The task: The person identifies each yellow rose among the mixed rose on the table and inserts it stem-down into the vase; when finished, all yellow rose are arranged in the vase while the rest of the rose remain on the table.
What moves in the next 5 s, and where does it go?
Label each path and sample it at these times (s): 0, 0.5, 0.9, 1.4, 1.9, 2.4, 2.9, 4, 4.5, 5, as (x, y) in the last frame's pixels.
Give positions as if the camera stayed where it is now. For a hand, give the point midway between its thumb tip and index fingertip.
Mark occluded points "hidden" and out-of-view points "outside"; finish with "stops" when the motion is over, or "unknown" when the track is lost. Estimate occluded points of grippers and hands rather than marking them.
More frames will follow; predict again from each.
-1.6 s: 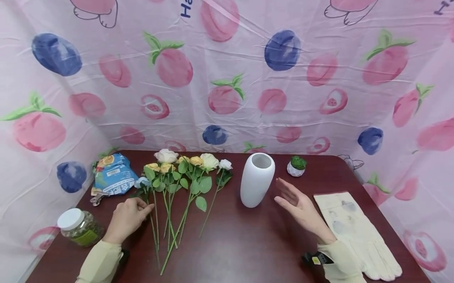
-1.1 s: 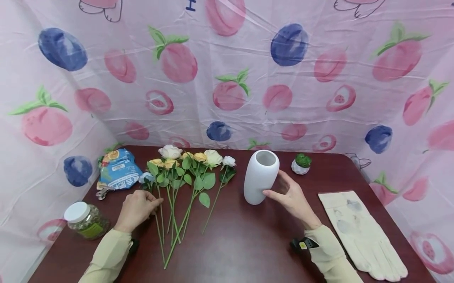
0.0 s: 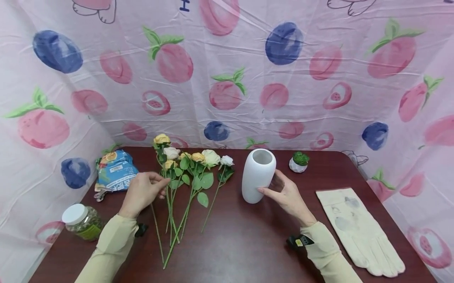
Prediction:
yellow rose: (162, 141) (184, 121) (200, 112) (220, 99) (231, 79) (236, 69) (259, 84) (268, 89) (277, 96) (276, 98)
left hand: (173, 183) (196, 164) (213, 155) (233, 145) (246, 129) (256, 119) (266, 136) (267, 143) (272, 146) (258, 148)

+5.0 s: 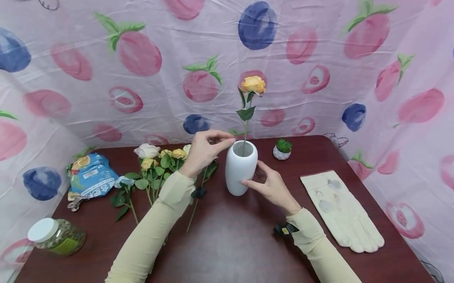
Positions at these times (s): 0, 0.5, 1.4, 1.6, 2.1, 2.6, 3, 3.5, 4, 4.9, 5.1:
yellow rose: (253, 86) (248, 123) stops
yellow rose: (148, 164) (148, 164) (148, 164) (146, 164) (145, 162) (147, 148) (155, 142) (160, 137) (166, 134) (185, 120) (190, 116)
left hand: (238, 140) (171, 168) (159, 197) (159, 197) (158, 197) (159, 183) (166, 178) (172, 175) (178, 172) (197, 160) (201, 157)

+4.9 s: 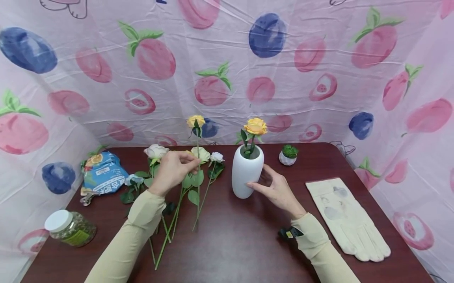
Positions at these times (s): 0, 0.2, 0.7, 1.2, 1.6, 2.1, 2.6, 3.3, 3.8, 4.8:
yellow rose: (196, 123) (200, 119) (209, 101) (214, 77) (213, 61) (201, 58) (204, 69) (222, 84) (238, 98) (239, 124)
left hand: (205, 162) (209, 159) (219, 145) (229, 123) (233, 107) (229, 100) (231, 109) (243, 129) (248, 138) (212, 153)

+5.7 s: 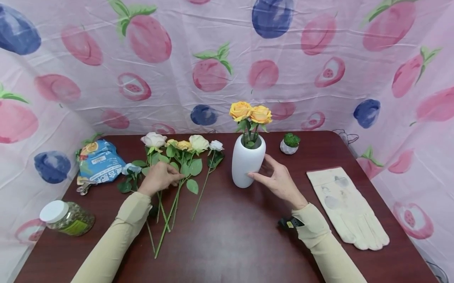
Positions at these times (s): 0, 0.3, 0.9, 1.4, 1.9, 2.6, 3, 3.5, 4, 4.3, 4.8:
yellow rose: (184, 146) (182, 143) (184, 130) (193, 114) (204, 102) (212, 73) (213, 58) (201, 37) (192, 21) (196, 25) (207, 40)
left hand: (187, 178) (186, 175) (190, 163) (202, 150) (215, 141) (225, 120) (230, 108) (225, 93) (224, 80) (228, 81) (233, 94)

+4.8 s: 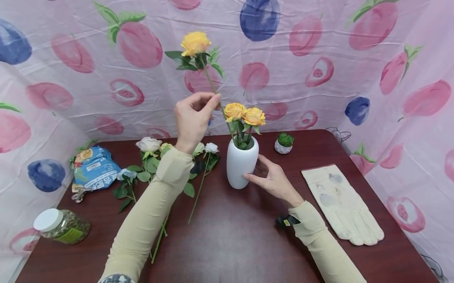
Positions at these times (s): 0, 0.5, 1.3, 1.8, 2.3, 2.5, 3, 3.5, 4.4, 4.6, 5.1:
yellow rose: (196, 45) (205, 77) (219, 107) (221, 106) (221, 114) (221, 115) (226, 131) stops
yellow rose: (166, 147) (166, 147) (166, 147) (166, 147) (166, 147) (166, 147) (166, 147) (166, 147) (167, 148) (168, 142) (168, 121)
left hand: (224, 96) (231, 119) (238, 128) (238, 129) (239, 137) (238, 138) (225, 153) (168, 186) (163, 185) (165, 183) (174, 171)

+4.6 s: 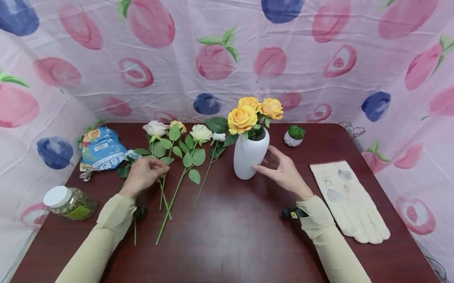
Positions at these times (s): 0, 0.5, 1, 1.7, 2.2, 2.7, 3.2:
yellow rose: (177, 127) (180, 105) (186, 84) (162, 45) (150, 46) (176, 53) (205, 62)
left hand: (172, 168) (181, 157) (196, 144) (213, 116) (214, 105) (228, 114) (239, 124)

